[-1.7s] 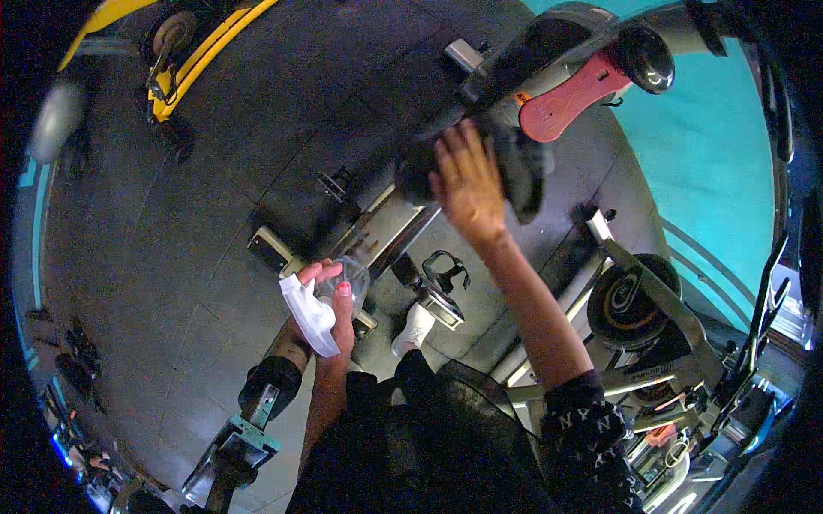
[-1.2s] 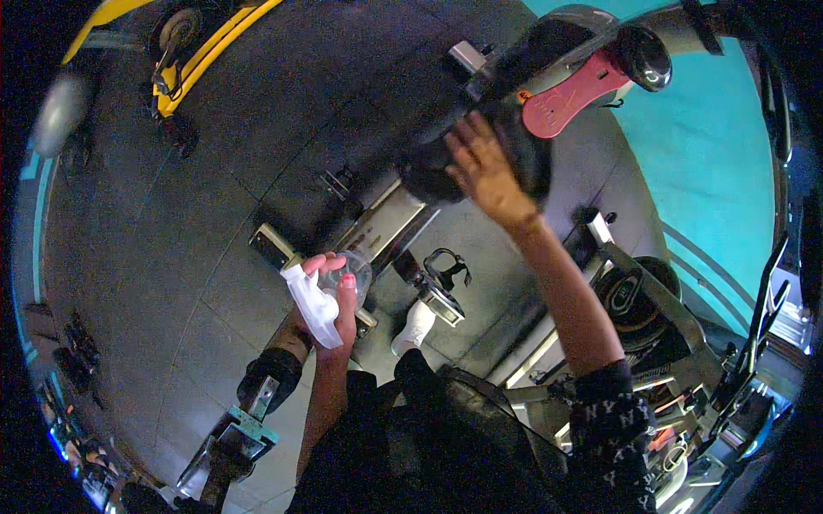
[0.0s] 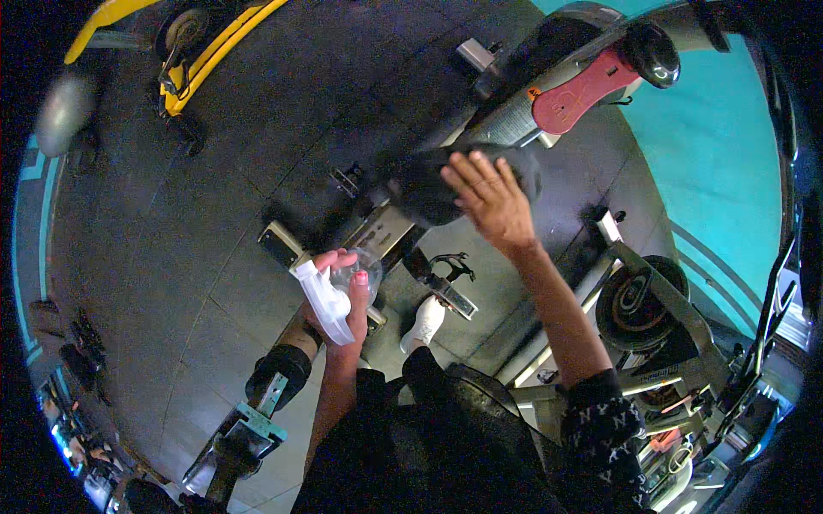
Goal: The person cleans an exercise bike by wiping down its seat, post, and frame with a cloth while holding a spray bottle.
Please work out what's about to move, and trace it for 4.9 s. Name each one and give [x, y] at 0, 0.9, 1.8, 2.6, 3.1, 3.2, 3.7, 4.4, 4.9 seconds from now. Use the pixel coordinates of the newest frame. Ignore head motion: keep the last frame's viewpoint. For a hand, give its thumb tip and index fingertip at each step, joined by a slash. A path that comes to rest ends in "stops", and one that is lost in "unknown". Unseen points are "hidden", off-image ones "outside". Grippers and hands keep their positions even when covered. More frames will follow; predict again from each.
dark gray cleaning cloth: [465, 182] [457, 186] [447, 190] [511, 150] [460, 183] [479, 166] [503, 156] [531, 137] [472, 175]
left hand: [361, 274]/[329, 252] [374, 274]/[351, 257] [368, 272]/[342, 253] [355, 275]/[327, 256] [359, 281]/[328, 254] [357, 278]/[322, 254] [357, 278]/[328, 255] [357, 276]/[324, 255] [359, 283]/[332, 255]
right hand: [461, 199]/[446, 167] [443, 206]/[428, 175] [435, 208]/[417, 177] [460, 144]/[460, 114] [433, 197]/[417, 168] [454, 175]/[438, 146] [462, 152]/[457, 123] [498, 129]/[493, 92] [444, 172]/[473, 130]

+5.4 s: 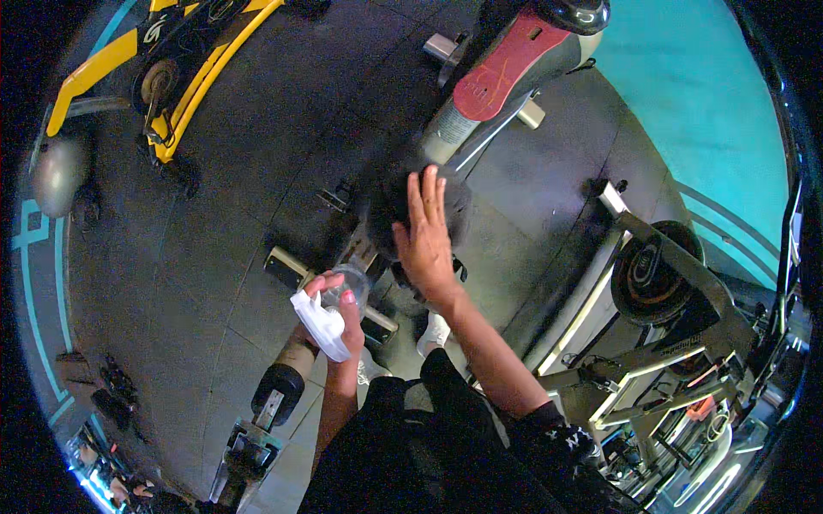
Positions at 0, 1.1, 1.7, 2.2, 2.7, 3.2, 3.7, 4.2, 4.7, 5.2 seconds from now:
clear spray bottle with white trigger: [331, 307] [328, 307] [326, 305] [375, 262] [418, 230] [385, 250] [324, 286] stops
dark gray cleaning cloth: [419, 209] [492, 122] [410, 208] [478, 259] [490, 283] [491, 242] [491, 134] [440, 198] [444, 187] [459, 163]
left hand: [355, 298]/[318, 277] [351, 295]/[317, 277] [337, 293]/[320, 277] [391, 255]/[377, 238] [439, 233]/[417, 218] [418, 244]/[397, 227] [345, 267]/[318, 254] stops
right hand: [405, 225]/[417, 172] [470, 109]/[465, 69] [417, 226]/[403, 211] [504, 285]/[500, 269] [523, 310]/[523, 297] [533, 273]/[533, 258] [477, 125]/[479, 93] [442, 205]/[428, 180] [430, 207]/[420, 184] [465, 165]/[466, 141]

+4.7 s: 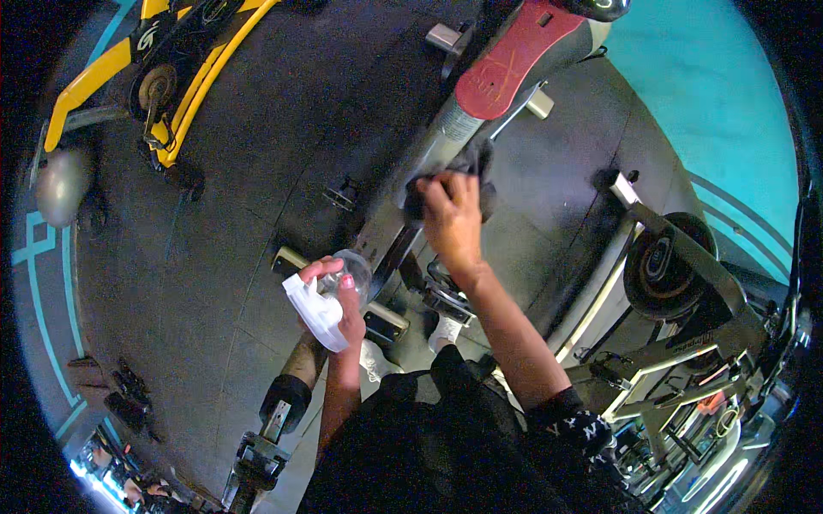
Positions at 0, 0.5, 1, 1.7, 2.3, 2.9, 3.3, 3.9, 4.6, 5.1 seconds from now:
dark gray cleaning cloth: [453, 186] [467, 162] [455, 198] [446, 208] [547, 110] [494, 137] [519, 102] [452, 163] [470, 146] [498, 110]
right hand: [438, 207]/[428, 184] [474, 163]/[474, 139] [432, 208]/[427, 192] [421, 221]/[413, 207] [501, 93]/[517, 54] [429, 161]/[392, 145] [408, 116]/[400, 91] [393, 182]/[384, 159] [423, 166]/[403, 158] [452, 111]/[429, 91]

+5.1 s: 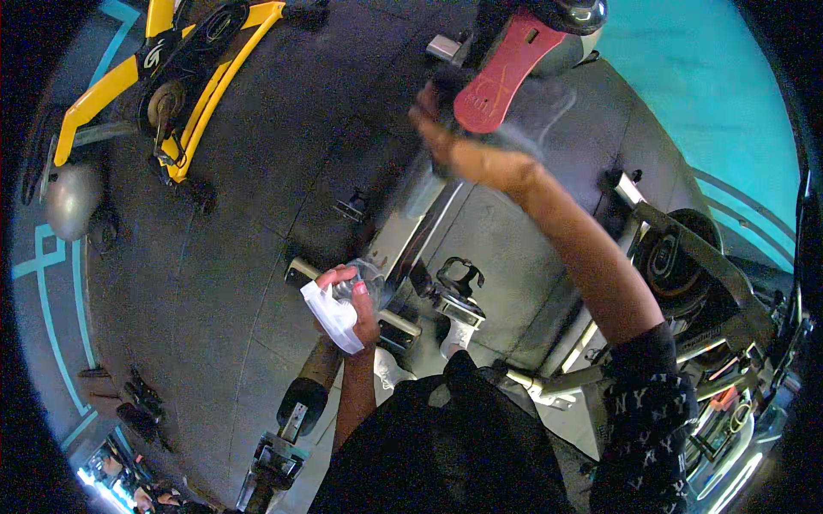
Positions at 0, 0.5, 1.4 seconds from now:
dark gray cleaning cloth: [509, 118] [469, 176] [472, 174]
right hand: [465, 121]/[442, 102] [454, 162]/[429, 139] [448, 188]/[451, 141]

